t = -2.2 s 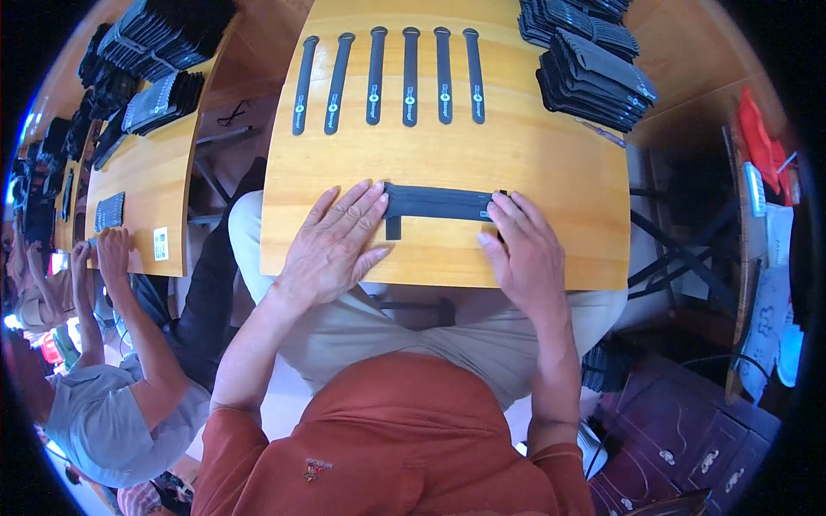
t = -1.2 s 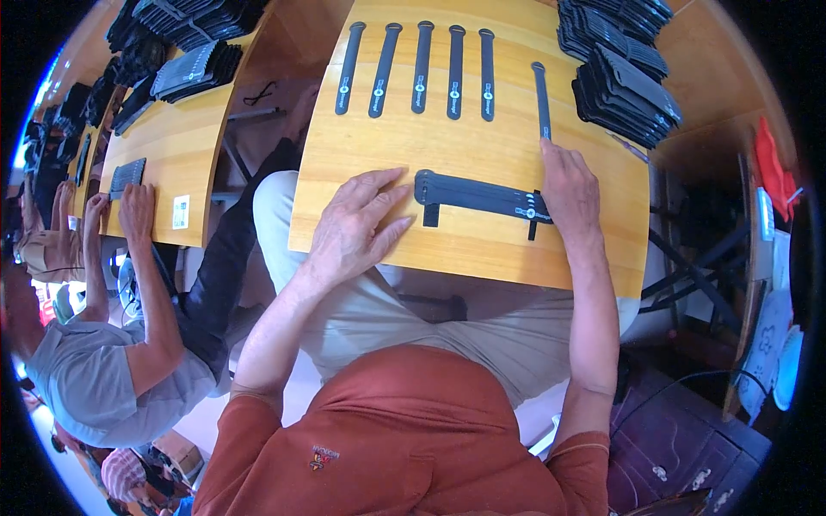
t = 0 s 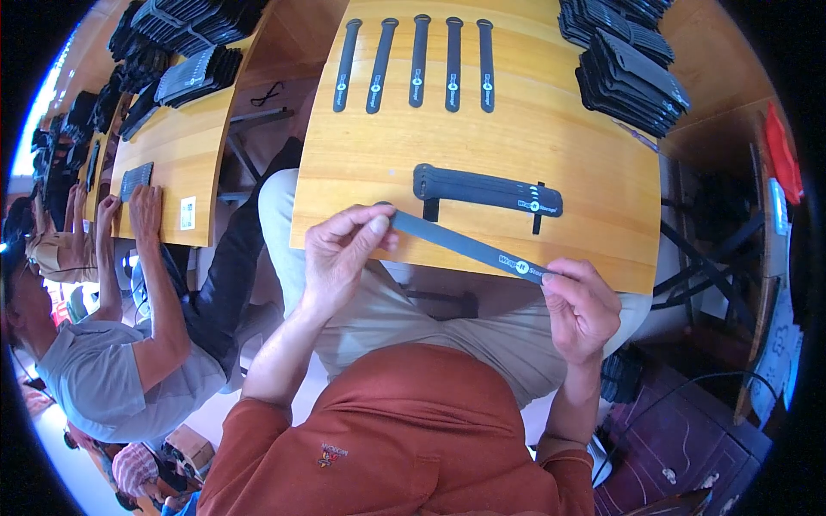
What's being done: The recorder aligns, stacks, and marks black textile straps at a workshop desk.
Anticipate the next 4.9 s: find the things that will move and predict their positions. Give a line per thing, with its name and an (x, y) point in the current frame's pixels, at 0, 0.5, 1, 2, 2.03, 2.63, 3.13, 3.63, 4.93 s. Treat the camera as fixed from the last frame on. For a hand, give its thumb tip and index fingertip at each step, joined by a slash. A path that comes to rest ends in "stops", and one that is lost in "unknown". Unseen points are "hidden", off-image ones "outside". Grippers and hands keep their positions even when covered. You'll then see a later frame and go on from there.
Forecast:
black textile strap with logo: (467, 246) (486, 214) (487, 201) stops
left hand: (386, 230)/(396, 213) (410, 211)/(407, 196) (412, 199)/(414, 187) (412, 199)/(411, 194) stops
right hand: (542, 283)/(548, 277) (559, 232)/(561, 220) (560, 217)/(564, 206) (561, 221)/(562, 213) stops

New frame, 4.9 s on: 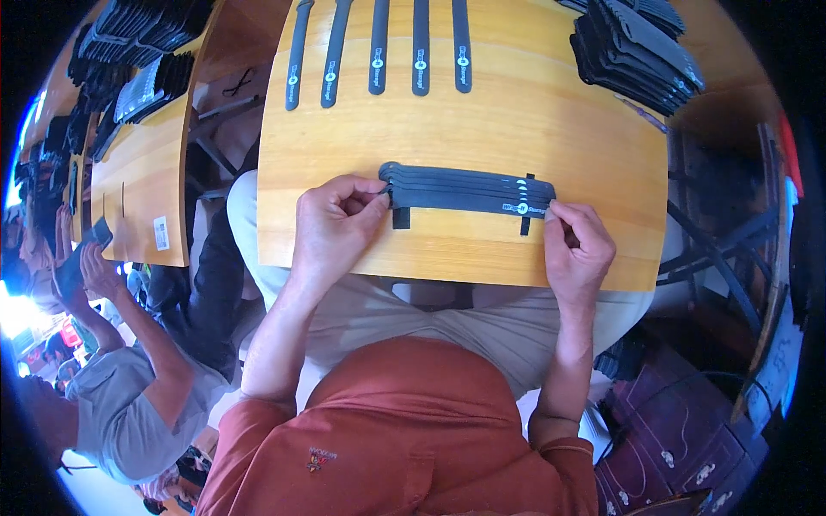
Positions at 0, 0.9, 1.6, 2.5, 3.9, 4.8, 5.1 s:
black textile strap with logo: (462, 39) (462, 39) (462, 39) (463, 30) (438, 247) (465, 209) (467, 207)
left hand: (382, 197)/(381, 192) (384, 194)/(382, 186) (383, 198)/(383, 186) (390, 233)/(390, 191) (363, 223)/(367, 212) (384, 200)/(387, 199) (383, 200)/(385, 201)
right hand: (552, 214)/(553, 206) (522, 219)/(525, 197) (497, 237)/(519, 192) (472, 95)/(475, 82) (537, 260)/(538, 255) (552, 221)/(552, 211) (549, 220)/(553, 208)

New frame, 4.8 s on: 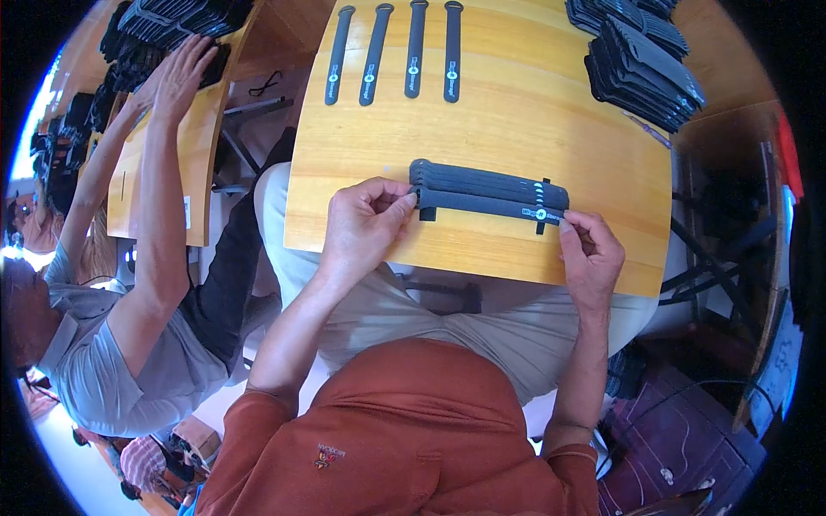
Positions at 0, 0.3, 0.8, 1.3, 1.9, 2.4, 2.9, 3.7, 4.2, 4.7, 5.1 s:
right hand: (564, 226)/(564, 217) (561, 225)/(565, 214) (563, 226)/(567, 214) (563, 226)/(566, 214) (563, 226)/(567, 213) (561, 225)/(565, 214) (561, 224)/(563, 214) (562, 224)/(564, 213) (562, 224)/(563, 212) (562, 224)/(563, 213) (512, 228)/(517, 209)

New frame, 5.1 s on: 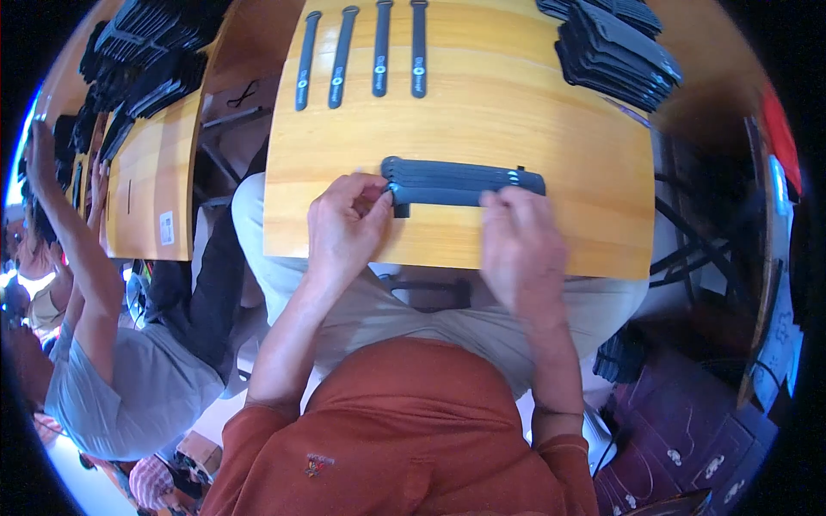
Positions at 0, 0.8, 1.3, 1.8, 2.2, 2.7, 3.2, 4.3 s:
black textile strap with logo: (419, 46) (419, 46) (419, 46) (419, 46) (419, 46) (430, 44) (497, 98) (432, 242)
left hand: (385, 197)/(381, 190) (386, 200)/(384, 192) (414, 229)/(407, 185) (389, 240)/(389, 186) (386, 231)/(380, 182) (388, 234)/(383, 185) (381, 233)/(373, 185) (411, 233)/(412, 209)
right hand: (488, 219)/(491, 200) (503, 236)/(512, 205) (504, 235)/(514, 205) (508, 233)/(516, 205) (480, 178)/(489, 161) (436, 103)/(440, 86) (561, 152)/(561, 140) (430, 268)/(440, 229)

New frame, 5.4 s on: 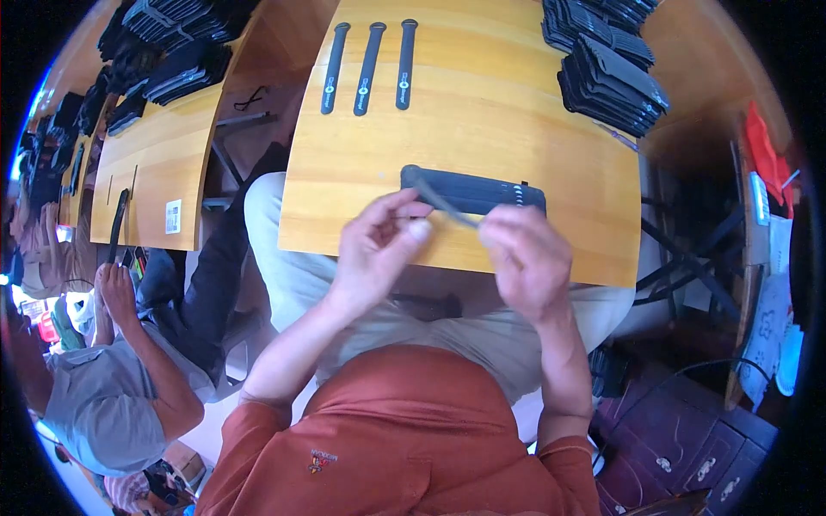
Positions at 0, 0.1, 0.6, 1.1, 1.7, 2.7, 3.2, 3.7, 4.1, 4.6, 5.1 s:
black textile strap with logo: (454, 214) (449, 244) (454, 262) (461, 268) (475, 239) (475, 212) stops
left hand: (418, 223)/(416, 201) (405, 215)/(408, 198) (409, 246)/(409, 229) (410, 253)/(405, 233) (404, 236)/(399, 232) (401, 209)/(399, 209) stops
right hand: (488, 235)/(489, 229) (474, 262)/(478, 257) (474, 284)/(478, 274) (489, 297)/(493, 275) (521, 251)/(525, 242) (545, 228)/(544, 217) stops

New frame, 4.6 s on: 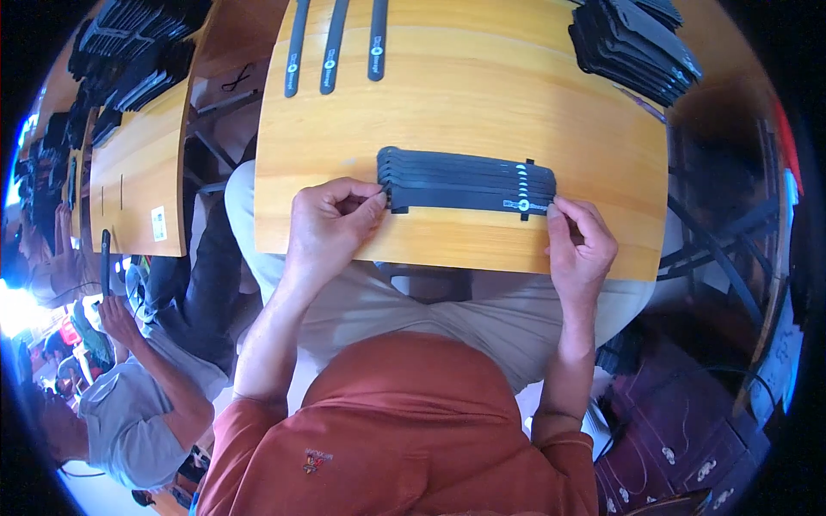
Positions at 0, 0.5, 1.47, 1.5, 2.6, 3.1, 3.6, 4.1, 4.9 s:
left hand: (382, 197)/(382, 198) (382, 197)/(382, 198) (381, 197)/(381, 199) (381, 197)/(382, 199) (379, 196)/(381, 197) (380, 195)/(377, 197) (375, 203)/(373, 190) (449, 253)/(439, 194) (408, 253)/(404, 191)
right hand: (553, 210)/(555, 201) (553, 209)/(556, 201) (555, 210)/(555, 200) (555, 210)/(556, 200) (553, 209)/(554, 201) (554, 212)/(554, 202) (556, 208)/(553, 201) (554, 211)/(555, 203) (513, 235)/(532, 198)

